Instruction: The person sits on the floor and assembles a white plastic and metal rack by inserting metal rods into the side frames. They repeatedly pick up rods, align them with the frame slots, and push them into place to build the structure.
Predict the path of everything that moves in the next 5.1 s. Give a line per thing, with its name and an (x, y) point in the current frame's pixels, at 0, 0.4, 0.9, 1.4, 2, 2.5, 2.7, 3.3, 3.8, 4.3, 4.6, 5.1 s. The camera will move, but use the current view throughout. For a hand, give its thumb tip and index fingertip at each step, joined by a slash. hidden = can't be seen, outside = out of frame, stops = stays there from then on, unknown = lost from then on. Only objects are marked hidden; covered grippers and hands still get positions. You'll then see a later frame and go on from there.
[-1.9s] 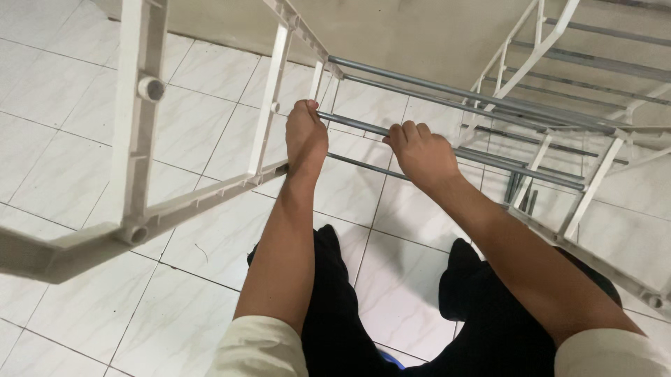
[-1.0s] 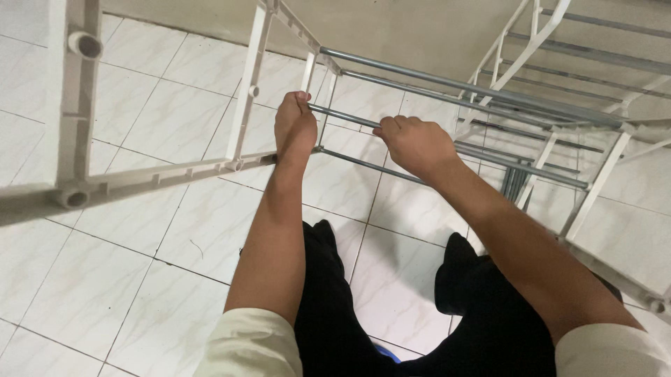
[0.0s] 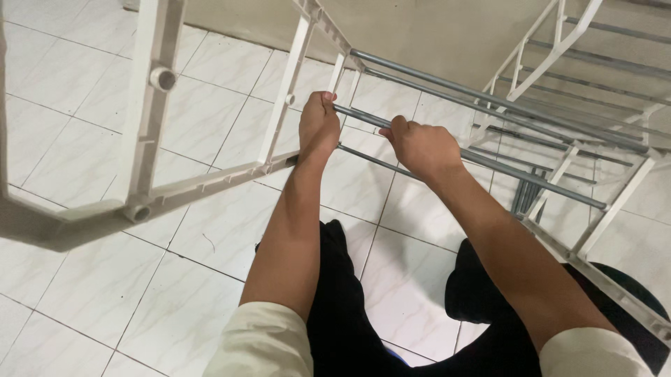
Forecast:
white plastic rack with metal rods: (456, 102) (460, 105) (459, 118) (457, 121) (459, 137) (455, 145) (449, 150) (456, 148) (452, 152) (428, 167) (420, 187) (406, 190)
gray metal rod: (461, 154) (465, 160) (455, 163) (450, 167) (451, 176) (447, 181) (448, 179) (450, 185) (439, 182) (412, 167) (407, 188) (396, 187)
left hand: (325, 93)/(332, 98) (329, 90)/(336, 97) (329, 94)/(336, 101) (327, 92)/(335, 101) (328, 100)/(337, 112) (330, 101)/(338, 113) (330, 101)/(337, 116) (331, 101)/(340, 115) (329, 102)/(335, 119) (328, 109)/(330, 119) (336, 134)/(328, 121) (327, 173)/(318, 141)
right hand: (383, 134)/(406, 135) (386, 125)/(399, 144) (376, 124)/(391, 144) (373, 136)/(387, 138) (369, 140)/(387, 143) (369, 131)/(388, 157) (361, 146)/(384, 143) (367, 133)/(384, 158) (358, 134)/(370, 147) (364, 126)/(372, 142) (363, 144)/(369, 155) (351, 151)/(358, 159)

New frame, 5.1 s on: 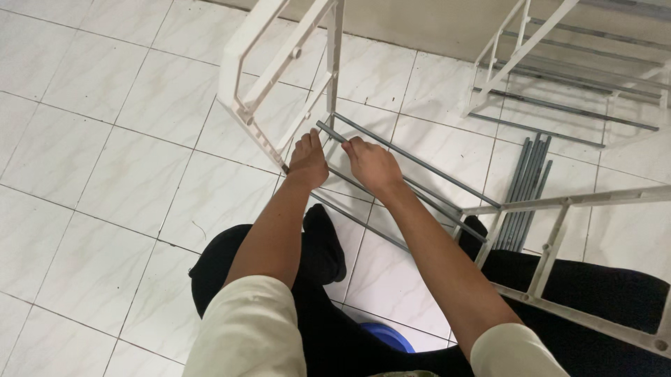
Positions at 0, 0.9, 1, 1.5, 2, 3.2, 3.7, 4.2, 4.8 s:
white plastic rack with metal rods: (407, 180) (390, 180) (389, 182) (390, 171) (390, 161) (378, 154) stops
gray metal rod: (396, 180) (397, 177) (400, 179) (370, 174) stops
left hand: (322, 165)/(311, 131) (367, 159)/(374, 156) (372, 155)/(377, 152) (364, 174)/(347, 165) (360, 174)/(333, 176) (359, 172)/(333, 183) (363, 164)/(351, 163) (373, 170)/(353, 165) (378, 180)/(354, 175)
right hand: (346, 143)/(353, 150) (384, 144)/(375, 138) (388, 147)/(381, 140) (452, 205)/(483, 196) (470, 193)/(492, 188) (464, 208)/(477, 197) (462, 209)/(483, 190) stops

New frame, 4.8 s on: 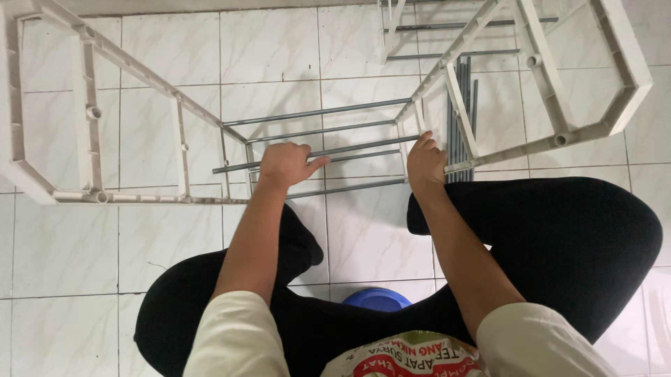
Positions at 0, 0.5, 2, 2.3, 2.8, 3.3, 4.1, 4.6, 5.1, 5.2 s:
left hand: (326, 161)/(301, 163) (329, 155)/(323, 161) (338, 148)/(329, 164) (343, 146)/(327, 148) (342, 155)/(326, 154) (340, 151)/(333, 163) (351, 146)/(335, 167) (352, 147)/(343, 148) (357, 145)/(337, 150) (356, 144)/(341, 138)

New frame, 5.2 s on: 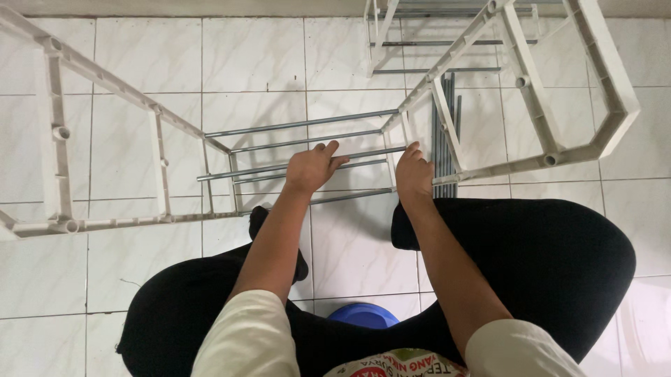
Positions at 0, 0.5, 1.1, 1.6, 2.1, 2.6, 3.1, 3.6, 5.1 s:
left hand: (346, 159)/(330, 152) (345, 162)/(327, 170) (348, 157)/(328, 176) (354, 156)/(337, 171) (353, 162)/(336, 167) (354, 159)/(339, 160) (353, 166)/(340, 157) (351, 160)/(337, 168) (350, 168)/(337, 166)
right hand: (411, 166)/(419, 142) (410, 165)/(418, 141) (410, 164)/(417, 143) (408, 164)/(418, 145) (411, 166)/(419, 144) (411, 167)/(419, 144) (411, 165)/(420, 142) (410, 162)/(418, 141) (383, 168)/(387, 143)

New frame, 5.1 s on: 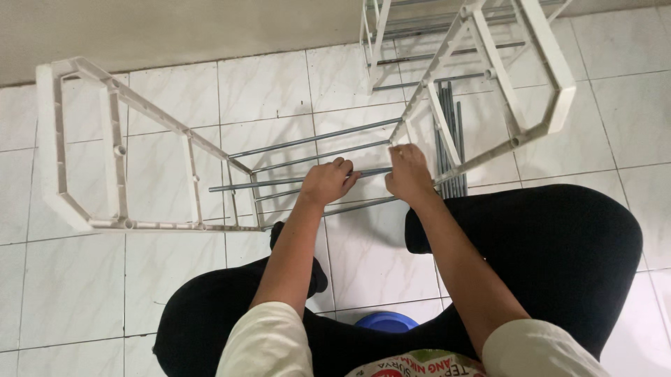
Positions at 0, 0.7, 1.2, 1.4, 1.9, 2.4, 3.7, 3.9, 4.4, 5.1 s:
white plastic rack with metal rods: (321, 155) (322, 232) (366, 213) (363, 197) (343, 164) (327, 162) (337, 161) (338, 169) (350, 190) (344, 181)
gray metal rod: (309, 179) (350, 56) (647, 111) (668, 112) (463, 158) (454, 153) hidden hidden hidden hidden
left hand: (358, 174)/(347, 173) (412, 168)/(384, 145) (503, 215)/(491, 211) (507, 218)/(494, 212) (465, 208)/(459, 205) (449, 210)/(444, 206) (437, 210)/(429, 206) (427, 217)/(420, 210) (442, 223)/(430, 216) (353, 231)/(345, 231)
right hand: (390, 172)/(392, 148) (416, 178)/(411, 184) (561, 169)/(554, 161) (556, 175)/(552, 167) (461, 210)/(467, 211) (455, 203)/(460, 202) (444, 215)/(450, 208) (449, 219)/(455, 213) (451, 237)/(453, 234) (374, 231)/(376, 227)

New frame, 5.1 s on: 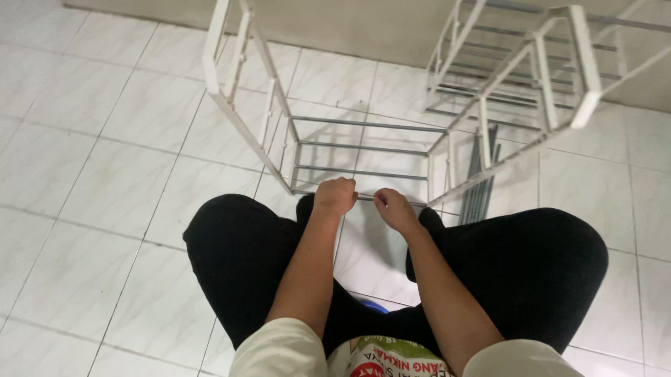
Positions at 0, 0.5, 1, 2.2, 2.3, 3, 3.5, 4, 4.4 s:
white plastic rack with metal rods: (362, 148) (341, 144) (336, 141) (402, 109) (404, 106) (400, 102) (384, 107) stops
left hand: (355, 193)/(348, 192) (325, 194)/(322, 193) (308, 175)/(303, 172) (289, 120)/(271, 86) (291, 122)/(274, 95) (279, 72)/(280, 80) (279, 73)/(275, 71) (272, 71)/(269, 64) (265, 72)/(267, 67)
right hand: (374, 200)/(376, 198) (366, 154)/(370, 136) (383, 147)/(386, 120) (444, 98)/(467, 83) (445, 96)/(461, 80) (424, 107)/(447, 94) (352, 102)/(360, 79) (337, 79)/(350, 88) (330, 90)/(352, 84)

